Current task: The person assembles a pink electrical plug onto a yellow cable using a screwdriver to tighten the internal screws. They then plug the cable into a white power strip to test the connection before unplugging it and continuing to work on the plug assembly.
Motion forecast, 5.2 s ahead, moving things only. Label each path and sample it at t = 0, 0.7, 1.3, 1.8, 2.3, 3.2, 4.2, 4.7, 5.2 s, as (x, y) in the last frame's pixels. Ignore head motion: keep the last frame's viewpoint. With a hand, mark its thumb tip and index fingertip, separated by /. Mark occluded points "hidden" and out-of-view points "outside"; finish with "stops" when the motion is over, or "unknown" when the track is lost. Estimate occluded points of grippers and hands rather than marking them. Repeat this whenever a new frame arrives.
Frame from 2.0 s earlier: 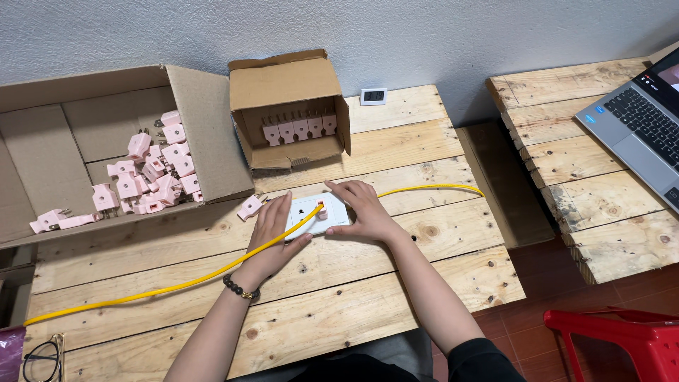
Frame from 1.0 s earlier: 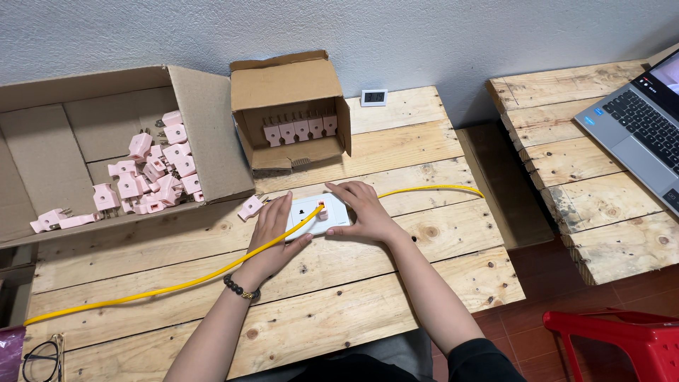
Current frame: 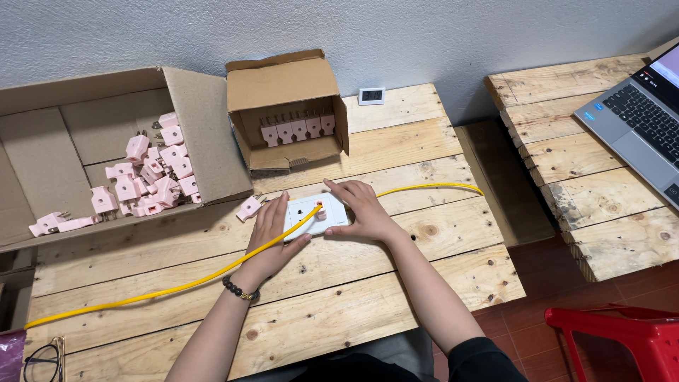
white power socket: (315, 214) (316, 215) (316, 215) (316, 215) (316, 216) (364, 179) (375, 199) stops
long yellow cable: (193, 284) (193, 284) (193, 284) (193, 284) (193, 284) (170, 299) (177, 290) stops
pink plug body: (320, 214) (320, 214) (320, 214) (320, 214) (320, 214) (305, 231) (331, 247) stops
small cardboard box of plugs: (287, 111) (287, 111) (287, 111) (287, 111) (287, 111) (287, 111) (287, 111) (289, 117) (274, 116)
left hand: (309, 236)/(288, 194) (309, 237)/(295, 200) (309, 236)/(292, 197) (309, 237)/(294, 198) (308, 237)/(296, 203) (278, 240)/(294, 225) (290, 260)/(306, 247) stops
right hand: (324, 235)/(324, 186) (325, 236)/(324, 189) (325, 240)/(324, 190) (325, 239)/(323, 192) (325, 240)/(323, 192) (360, 200)/(392, 176) (341, 151)/(375, 113) (335, 107)/(339, 110) (322, 104)/(337, 111)

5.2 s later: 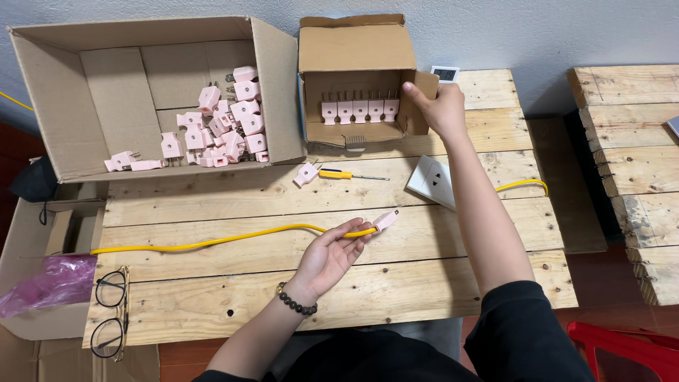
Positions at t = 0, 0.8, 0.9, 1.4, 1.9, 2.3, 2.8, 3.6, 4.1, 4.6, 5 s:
white power socket: (435, 183) (455, 147) (462, 152) stops
long yellow cable: (233, 239) (244, 243) (244, 243) (253, 238) (252, 238) (253, 238) (253, 237) stops
pink plug body: (385, 221) (392, 202) (390, 197) (406, 199) (405, 196) (405, 198) (403, 197) (411, 193) (409, 184) (400, 191) (401, 189)
yellow-handled screwdriver: (346, 175) (346, 175) (346, 175) (346, 175) (351, 182) (351, 214) (356, 218) (358, 204) (358, 191) (349, 195) (350, 197)
left hand: (347, 229)/(361, 219) (359, 221)/(367, 214) (363, 219)/(371, 210) (367, 203)/(376, 198) (344, 190)/(353, 180) (362, 219)/(369, 210) (358, 220)/(372, 215) (355, 205)/(357, 199) (355, 196)/(360, 181) (342, 186)/(349, 191) (345, 191)/(352, 189)
right hand: (401, 77)/(413, 86) (423, 155)/(454, 121) (419, 168)/(432, 153) (413, 190)/(392, 176) (414, 191)/(391, 175) (414, 193)/(390, 177) (414, 195)/(392, 180) (414, 190)/(407, 175) (406, 184)/(401, 170) (397, 191)/(394, 174) (397, 191)/(394, 174)

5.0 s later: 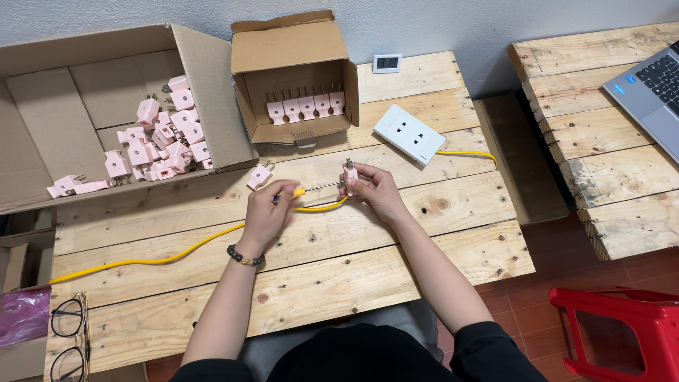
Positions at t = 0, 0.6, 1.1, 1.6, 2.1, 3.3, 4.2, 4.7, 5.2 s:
pink plug body: (350, 178) (351, 179) (349, 181) (347, 179) (340, 178) (340, 183) (339, 179) (360, 159) (360, 159)
pink plug cover: hidden hidden hidden (360, 177) (360, 175) (378, 167) hidden hidden (389, 167)
left hand: (292, 187)/(300, 184) (293, 189)/(298, 181) (292, 186)/(299, 188) (302, 191)/(301, 180) (293, 187)/(294, 182) (301, 195)/(300, 185) stops
right hand: (345, 181)/(343, 164) (343, 180)/(342, 165) (341, 183)/(339, 167) (339, 180)/(340, 165) (344, 174)/(350, 161) (365, 161)/(366, 152) (340, 187)/(344, 181) (366, 166)/(365, 159) (361, 164)/(352, 159)

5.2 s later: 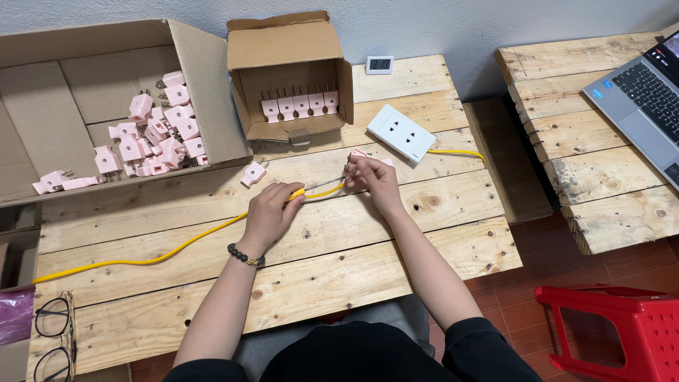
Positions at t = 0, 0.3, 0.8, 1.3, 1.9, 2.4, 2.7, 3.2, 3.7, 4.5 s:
yellow-handled screwdriver: (298, 192) (296, 191) (295, 187) (297, 188) (296, 187) (293, 190) (292, 190) (293, 188) (309, 206) (304, 209)
right hand: (357, 162)/(348, 157) (354, 160)/(350, 156) (351, 161)/(346, 155) (349, 166)/(345, 160) (346, 171)/(343, 165) (341, 174)/(338, 168) (340, 174)/(338, 168) (341, 176)/(338, 169) (345, 173)/(343, 166) (336, 182)/(338, 180)

